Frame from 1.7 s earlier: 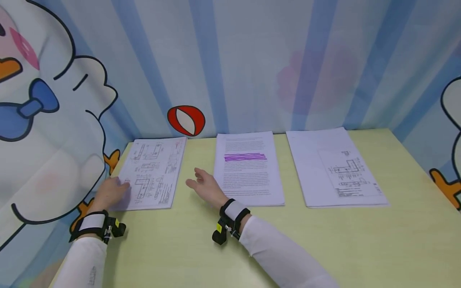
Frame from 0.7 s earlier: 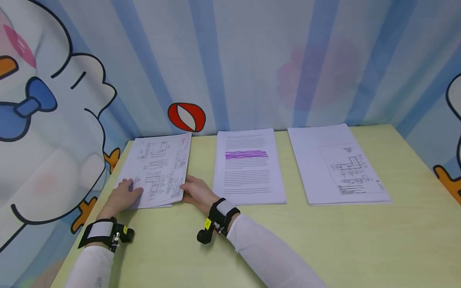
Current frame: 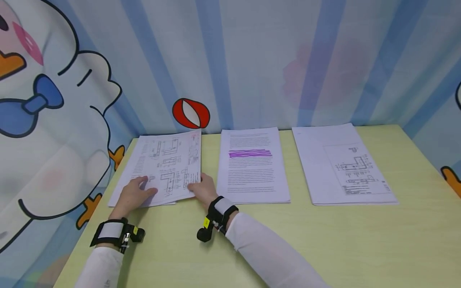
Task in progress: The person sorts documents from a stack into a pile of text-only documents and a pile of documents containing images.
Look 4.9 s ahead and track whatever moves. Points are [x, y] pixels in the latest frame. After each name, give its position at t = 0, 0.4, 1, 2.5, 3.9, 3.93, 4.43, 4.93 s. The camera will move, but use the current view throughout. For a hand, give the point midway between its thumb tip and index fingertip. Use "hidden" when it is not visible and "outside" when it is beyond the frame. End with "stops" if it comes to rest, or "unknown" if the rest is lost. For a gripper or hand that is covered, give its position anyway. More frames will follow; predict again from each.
technical drawing sheet with faint red stamp: [169, 166] [172, 167] [176, 168] [200, 150] [293, 139] [296, 139] [331, 151] [339, 162]
left hand: [157, 180] [157, 177] [162, 178] [183, 165] [267, 153] [270, 154] [299, 166] [308, 178]
right hand: [192, 178] [200, 173] [205, 168] [231, 160] [322, 151] [325, 151] [360, 157] [369, 166]

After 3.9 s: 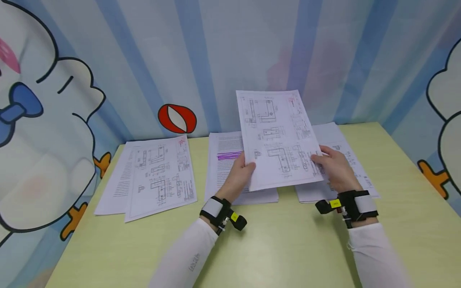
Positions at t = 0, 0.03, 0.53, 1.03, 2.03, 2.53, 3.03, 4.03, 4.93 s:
technical drawing sheet with faint red stamp: [278, 138] [281, 138] [314, 148] [322, 158] stops
left hand: [254, 153] [256, 154] [286, 164] [295, 176] [291, 173] [267, 155] [214, 155] [152, 174] [156, 176]
right hand: [306, 149] [309, 149] [342, 154] [351, 161] [344, 158] [311, 144] [271, 149] [200, 165] [191, 165]

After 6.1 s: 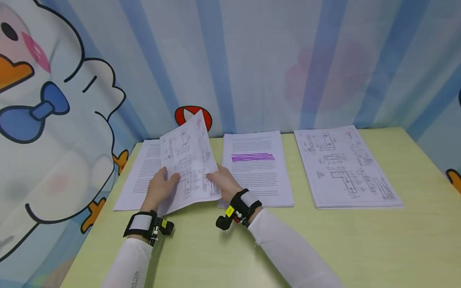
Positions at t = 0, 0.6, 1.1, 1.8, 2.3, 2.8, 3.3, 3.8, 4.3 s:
technical drawing sheet with red stamp: [188, 163] [215, 149] [246, 139] [302, 134] [330, 141] [342, 157] [343, 165] [344, 166] [347, 166]
left hand: [174, 169] [191, 159] [222, 155] [270, 156] [298, 168] [305, 175] [311, 186] [311, 187] [307, 175]
right hand: [207, 168] [235, 158] [268, 150] [322, 145] [354, 148] [364, 160] [368, 167] [367, 169] [354, 157]

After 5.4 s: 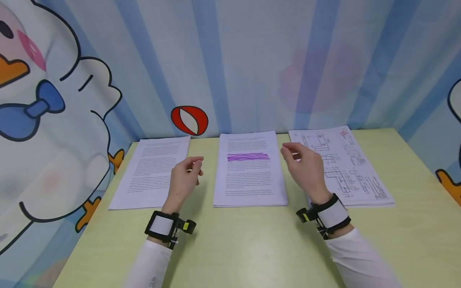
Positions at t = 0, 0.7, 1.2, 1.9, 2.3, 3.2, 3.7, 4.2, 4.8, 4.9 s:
text-only sheet: [153, 171] [153, 171] [153, 171] [157, 170] [161, 169] [176, 168] [175, 149] [203, 137] [245, 150] [249, 153]
left hand: [204, 159] [153, 171] [138, 180] [142, 181] [145, 181] [162, 182] [157, 167] [188, 160] [223, 164] [226, 166]
right hand: [279, 147] [227, 155] [206, 164] [193, 175] [193, 174] [196, 177] [202, 165] [232, 156] [267, 164] [271, 166]

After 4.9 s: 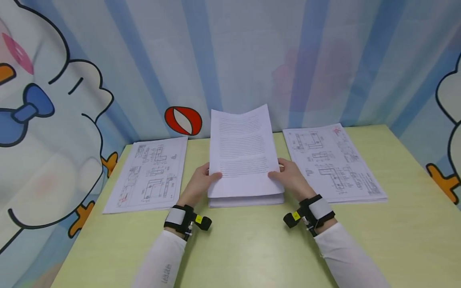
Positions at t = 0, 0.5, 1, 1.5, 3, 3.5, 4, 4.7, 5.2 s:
text-only sheet: [243, 153] [243, 166] [244, 167] [240, 164] stops
technical drawing sheets with red stamp in lower corner: [148, 174] [148, 174] [148, 174] [148, 174] [153, 173] [155, 173] [164, 168] [168, 172] [177, 157]
left hand: [221, 167] [218, 173] [216, 175] [206, 169] [141, 180] [144, 182] [153, 183] [157, 180] [153, 170]
right hand: [266, 165] [273, 172] [272, 181] [268, 162] [187, 175] [188, 175] [186, 178] [191, 178] [203, 165]

